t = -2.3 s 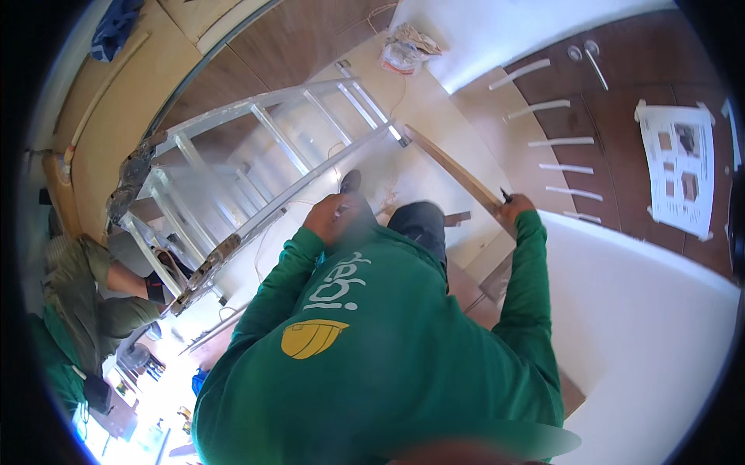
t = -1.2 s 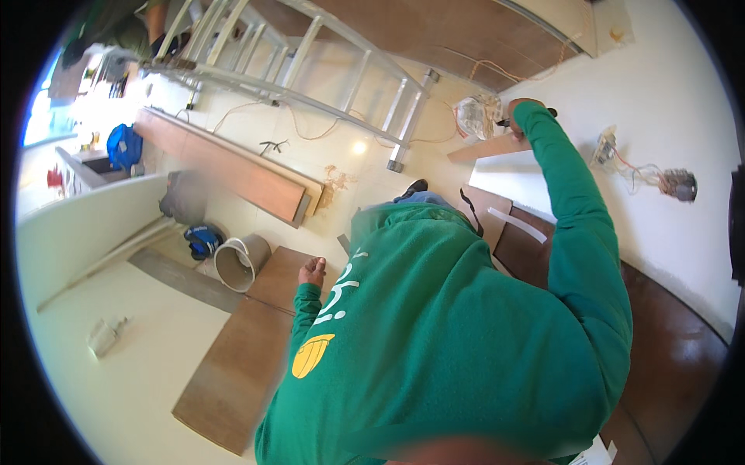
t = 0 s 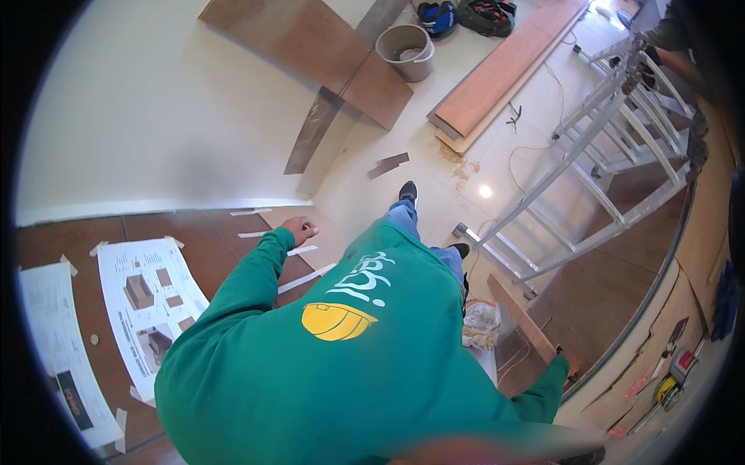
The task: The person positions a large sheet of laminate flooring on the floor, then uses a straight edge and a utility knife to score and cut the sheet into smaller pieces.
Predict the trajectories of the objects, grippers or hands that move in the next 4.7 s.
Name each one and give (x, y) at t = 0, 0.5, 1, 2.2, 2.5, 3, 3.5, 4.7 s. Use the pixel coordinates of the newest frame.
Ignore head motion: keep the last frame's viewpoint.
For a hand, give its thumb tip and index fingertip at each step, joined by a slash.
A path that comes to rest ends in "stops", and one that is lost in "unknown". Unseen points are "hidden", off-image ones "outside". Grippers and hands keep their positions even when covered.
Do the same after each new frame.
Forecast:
long grey laminate sheet: (372, 28) (372, 28) (372, 28) (372, 28) (372, 28) (372, 28) (372, 28) outside
wooden straight edge: (526, 324) (526, 319) (541, 341) hidden hidden hidden hidden hidden
black utility knife: (560, 351) (563, 334) (507, 263) (504, 114) (490, 76) outside outside outside
left hand: (316, 231)/(311, 228) (317, 231)/(312, 221) (330, 159)/(325, 154) (336, 97)/(335, 98) (335, 48)/(335, 48) outside outside outside
right hand: (565, 355)/(566, 356) (564, 341)/(566, 344) (504, 259)/(506, 275) (500, 115)/(501, 126) (480, 81)/(491, 79) outside/(451, 5) outside outside

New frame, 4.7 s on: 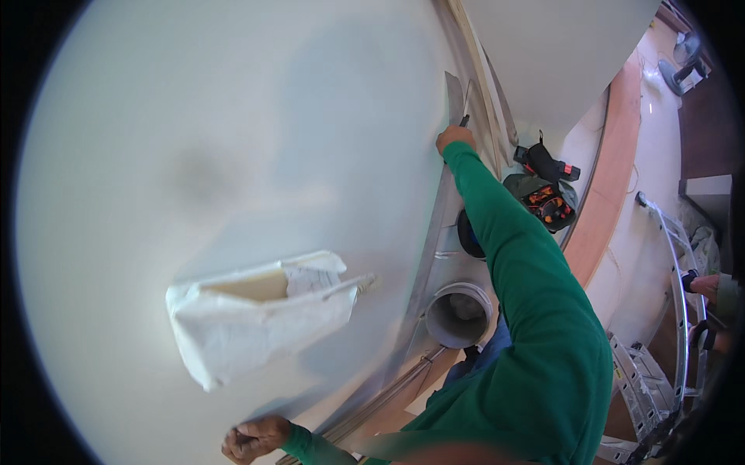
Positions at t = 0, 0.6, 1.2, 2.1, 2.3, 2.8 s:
long grey laminate sheet: (436, 215) (437, 228) (445, 237) (512, 232) (531, 189) (467, 402)
black utility knife: (464, 121) (450, 162) (512, 98) hidden hidden hidden
left hand: (236, 427)/(231, 431) (244, 414)/(240, 415) (412, 371)/(379, 359) (413, 374)/(408, 370) (430, 396)/(424, 394) outside
right hand: (446, 134)/(452, 138) (433, 125)/(452, 127) (484, 34)/(518, 51) unknown

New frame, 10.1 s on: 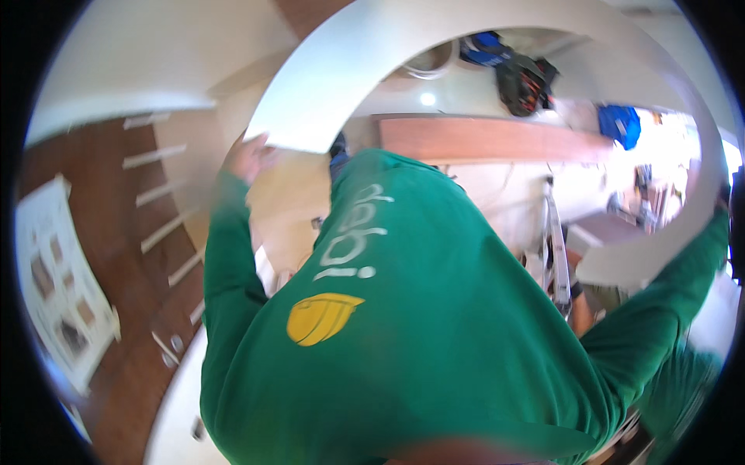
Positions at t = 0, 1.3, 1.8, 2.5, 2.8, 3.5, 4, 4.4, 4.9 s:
long grey laminate sheet: (501, 14) (528, 125) (608, 141) (601, 152) (595, 148) (539, 121) (507, 126) (500, 124) (491, 129)
black utility knife: hidden (603, 201) (627, 182) (560, 175) (549, 185) (488, 166) (495, 175) (499, 174) (492, 183)
left hand: (264, 137)/(268, 128) (204, 206)/(217, 207) (233, 192)/(236, 193) (244, 180)/(234, 174) (236, 175)/(225, 173) (227, 175)/(216, 167) (253, 183)/(245, 172) (257, 194)/(248, 185) (256, 186)/(248, 178)
right hand: (728, 188)/(727, 187) (609, 189)/(606, 190) (630, 172)/(629, 174) (568, 166)/(567, 164) (553, 174)/(554, 175) (495, 160)/(493, 164) (493, 167)/(497, 170) (495, 167)/(498, 169) (493, 174)/(493, 177)

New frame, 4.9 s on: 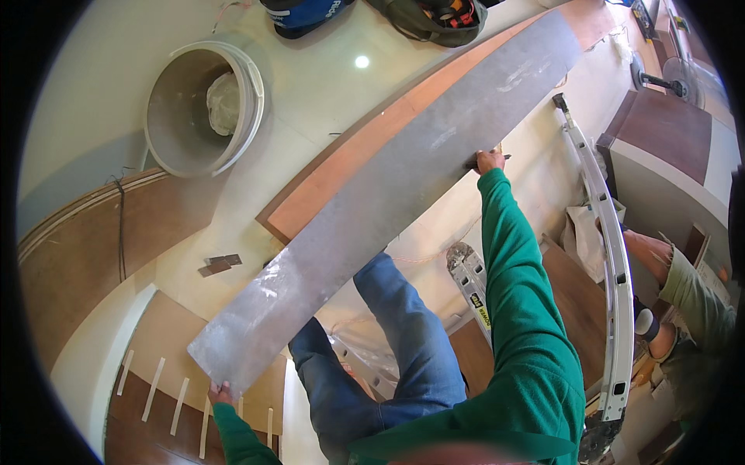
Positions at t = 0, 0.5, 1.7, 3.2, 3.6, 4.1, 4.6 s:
long grey laminate sheet: (393, 186) (360, 209) (360, 204) (319, 214) (312, 227) (296, 209) (296, 209)
black utility knife: (484, 162) (532, 131) (331, 323) (370, 420) (362, 426) (368, 362) (330, 251)
left hand: (226, 378)/(217, 370) (233, 340)/(233, 336) (297, 270)/(290, 259) (274, 210)/(258, 177) (279, 221)/(266, 189) (265, 205)/(247, 201) (276, 242)/(276, 238)
right hand: (478, 148)/(481, 149) (524, 128)/(529, 129) (323, 317)/(333, 302) (378, 418)/(380, 413) (374, 423)/(364, 419) (358, 361)/(363, 352) (318, 250)/(319, 249)

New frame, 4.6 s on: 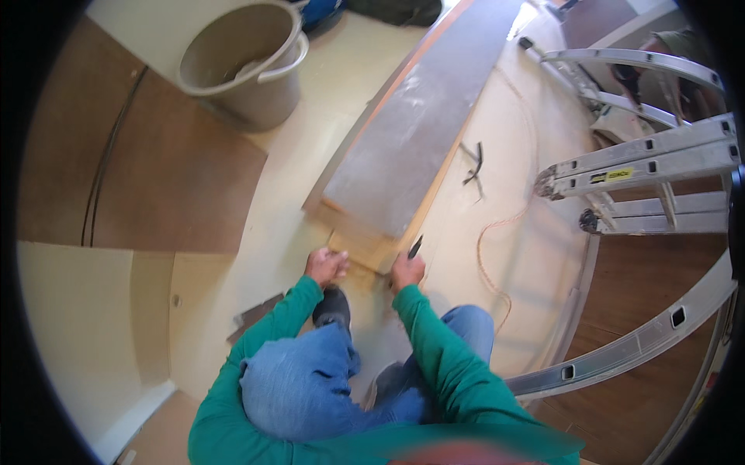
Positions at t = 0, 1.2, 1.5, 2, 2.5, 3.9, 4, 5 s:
wooden straight edge: hidden (568, 448) (536, 455) (549, 454) (609, 436) (552, 266) (540, 264) (422, 195)
black utility knife: (414, 249) (551, 464) (537, 457) (573, 454) (666, 423) (572, 321) (565, 310) (438, 216)
left hand: (341, 253)/(339, 254) (302, 182)/(284, 168) (289, 190)/(266, 184) (305, 184)/(277, 166) (313, 175)/(289, 160) (305, 178)/(291, 178) (306, 178)/(290, 178) (310, 183)/(281, 175)
right hand: (400, 251)/(399, 256) (563, 445)/(549, 464) (545, 434)/(535, 451) (606, 440)/(608, 449) (644, 404)/(662, 381) (542, 323)/(560, 321) (534, 313)/(555, 310) (430, 226)/(443, 210)

